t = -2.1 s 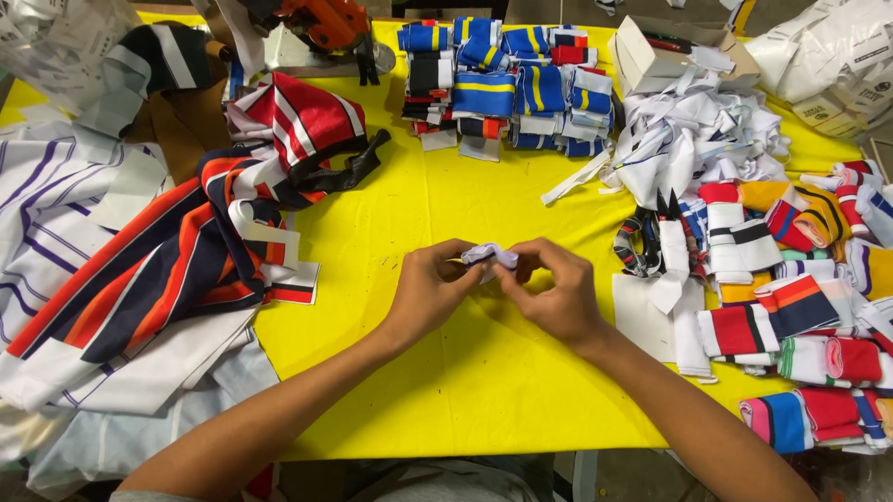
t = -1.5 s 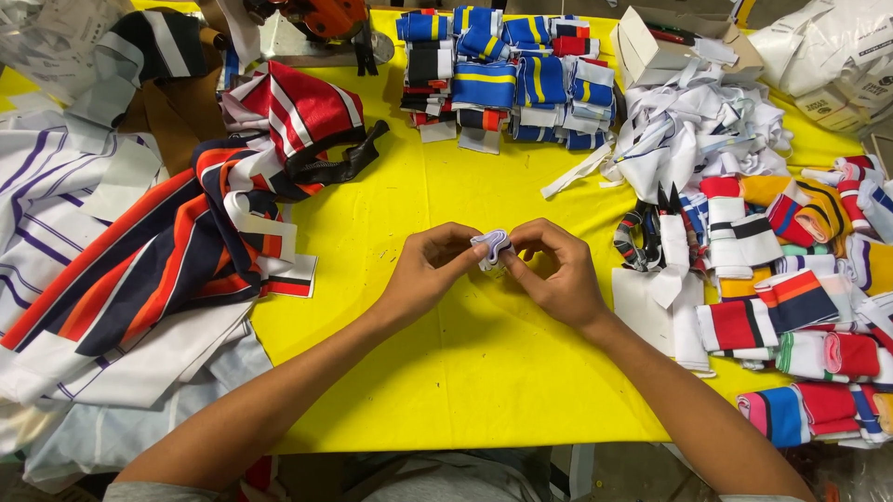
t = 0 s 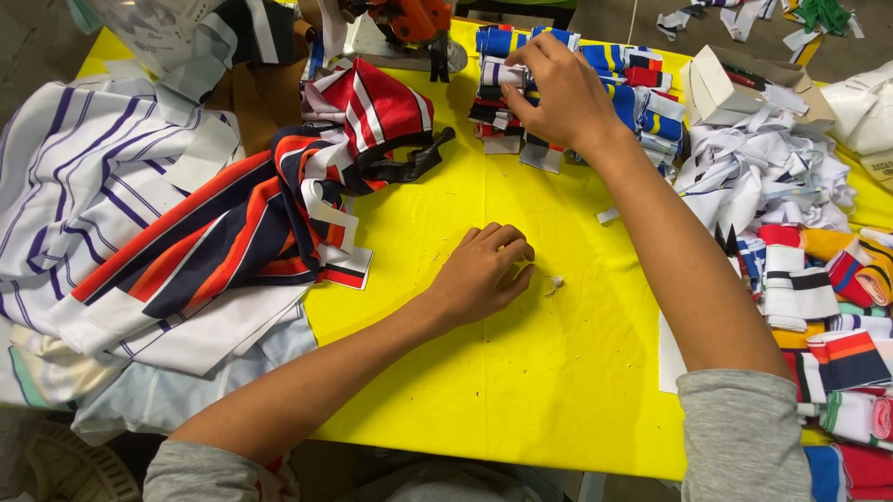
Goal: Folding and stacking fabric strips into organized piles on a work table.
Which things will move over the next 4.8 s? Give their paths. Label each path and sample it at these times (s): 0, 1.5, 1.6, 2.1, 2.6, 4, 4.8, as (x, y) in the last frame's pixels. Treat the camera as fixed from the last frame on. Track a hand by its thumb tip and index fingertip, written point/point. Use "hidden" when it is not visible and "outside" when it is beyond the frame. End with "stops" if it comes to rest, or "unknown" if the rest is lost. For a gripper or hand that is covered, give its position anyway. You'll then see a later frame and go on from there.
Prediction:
navy and orange striped fabric: (223, 223) (299, 228) (301, 230) (248, 197) (256, 191) (275, 192) (275, 192)
white strip with red and black stripe: (345, 268) (345, 268) (345, 268) (345, 268) (342, 265) (603, 269) (524, 260)
red fabric with white stripes: (377, 105) (381, 100) (381, 102) (387, 84) (392, 67) stops
left hand: (531, 270)/(529, 262) (509, 233)/(495, 208) (513, 225)/(495, 191) (478, 204)/(479, 174) (358, 159)/(357, 121) (575, 286)/(607, 313) (522, 231)/(523, 230)
right hand: (503, 86)/(511, 65) (493, 190)/(490, 179) (477, 186)/(476, 172) (294, 62)/(277, 13) (364, 273)/(361, 234) (738, 182)/(729, 184) (529, 305)/(535, 299)

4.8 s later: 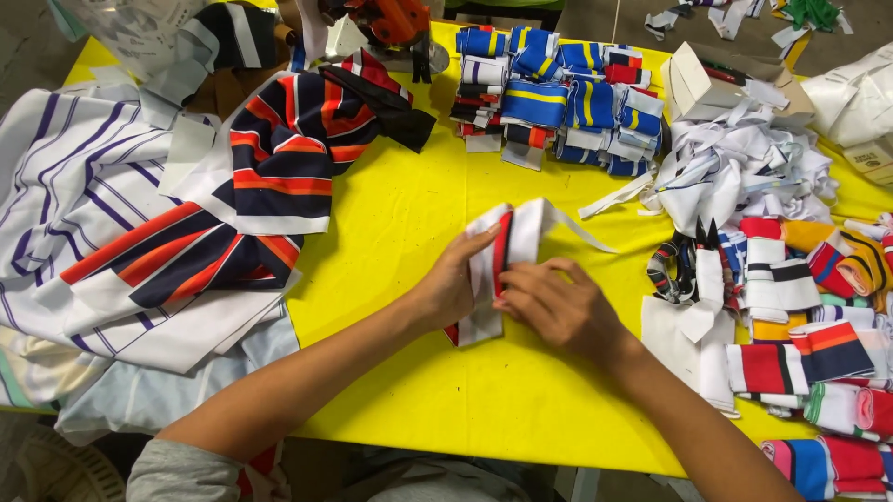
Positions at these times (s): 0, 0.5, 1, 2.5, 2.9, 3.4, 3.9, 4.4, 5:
white strip with red and black stripe: (500, 258) (466, 244) (510, 203) (489, 234) (470, 232) (448, 225) stops
thin white fabric scrap: (575, 230) (484, 212) stops
left hand: (497, 229)/(502, 229) (488, 202)/(476, 181) (494, 207)/(508, 198) (506, 221)/(521, 172) (452, 176)/(460, 156) (426, 159)/(422, 138) (419, 163)/(400, 133) (413, 159)/(393, 136) (399, 157)/(393, 139)
right hand: (502, 302)/(508, 296) (477, 339)/(483, 329) (680, 200)/(670, 203) (496, 289)/(493, 272) (494, 287)/(491, 269) (506, 282)/(491, 286) (512, 293)/(506, 273) (508, 296)/(504, 284) (508, 309)/(505, 294)

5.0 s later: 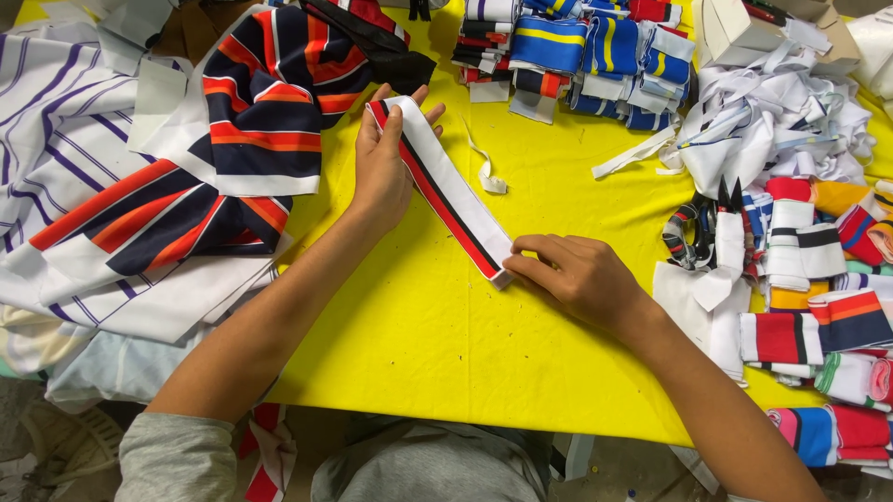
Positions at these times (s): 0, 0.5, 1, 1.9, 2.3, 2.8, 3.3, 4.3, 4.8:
white strip with red and black stripe: (446, 191) (451, 192) (503, 257) (477, 206) (493, 234) (502, 211) (517, 251) (525, 242) (523, 236)
left hand: (394, 106)/(387, 85) (412, 114)/(392, 74) (515, 244)/(538, 188) (471, 174)/(463, 164) (494, 205)/(478, 186) (497, 211)/(495, 196) (515, 261)/(525, 245) (517, 250)/(519, 237) (514, 254)/(523, 230)
right hand: (513, 275)/(511, 260) (523, 282)/(520, 272) (548, 257)/(551, 249) (531, 269)/(535, 260) (533, 266)/(542, 259) (538, 242)/(540, 240) (536, 259)/(537, 244) (528, 248)/(524, 244) (534, 238)/(532, 232)

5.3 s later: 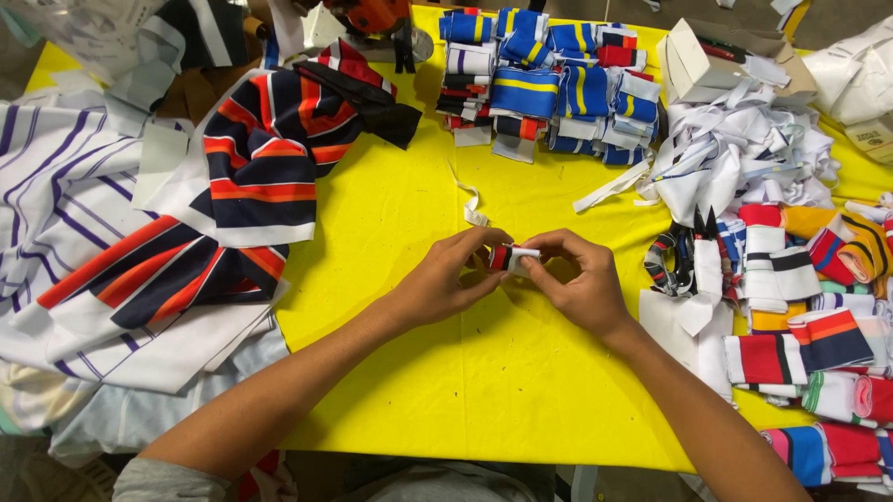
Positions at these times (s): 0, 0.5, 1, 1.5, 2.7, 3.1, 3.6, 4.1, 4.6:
navy and orange striped fabric: (230, 202) (230, 202) (230, 202) (230, 202) (222, 206) (259, 211) (425, 218) (414, 243) (227, 141)
white strip with red and black stripe: (513, 259) (507, 260) (550, 213) (557, 9) (564, 38) stops
left hand: (504, 278)/(511, 243) (497, 270)/(506, 254) (501, 271)/(503, 267) (500, 280)/(501, 278) (450, 212)/(434, 190) (450, 205)/(431, 182) (442, 243)/(448, 201) (445, 296)/(446, 292) (79, 150)/(141, 110)
right hand: (522, 263)/(522, 253) (528, 264)/(524, 252) (567, 212)/(563, 196) outside (236, 272)/(237, 195) (302, 199)/(286, 191) (592, 231)/(595, 251) (492, 283)/(497, 255) (243, 318)/(234, 298)

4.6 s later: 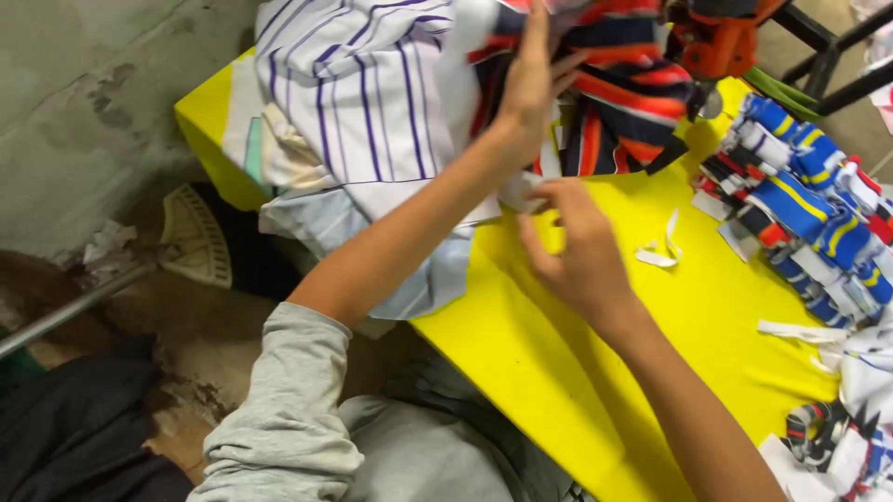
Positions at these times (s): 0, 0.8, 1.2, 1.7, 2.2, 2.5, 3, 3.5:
navy and orange striped fabric: (586, 77) (560, 60) (560, 60) (544, 49) (563, 56) (580, 64) (583, 71) (560, 50)
white fabric with purple pinstripes: (363, 91) (346, 66) (359, 56) (327, 49) (349, 49) (377, 60) (379, 60) (359, 51)
cream fabric: (290, 156) (290, 156) (290, 156) (290, 156) (504, 176) (543, 195) (554, 185) (525, 189)
small red, black and white scrap: hidden (461, 205) (461, 205) (461, 205) (448, 210) (439, 241) stops
left hand: (533, 13)/(554, 9) (390, 80)/(398, 58) (449, 135)/(455, 120) (369, 34)/(377, 29) (445, 98)/(420, 41) (501, 144)/(446, 64) (433, 82)/(410, 33) (437, 113)/(433, 89)
right hand: (530, 219)/(536, 200) (513, 167)/(534, 120) (525, 111)/(515, 109) (499, 129)/(522, 87) (548, 244)/(552, 236) (602, 255)/(606, 246) (471, 200)/(475, 174) (483, 148)/(489, 126)

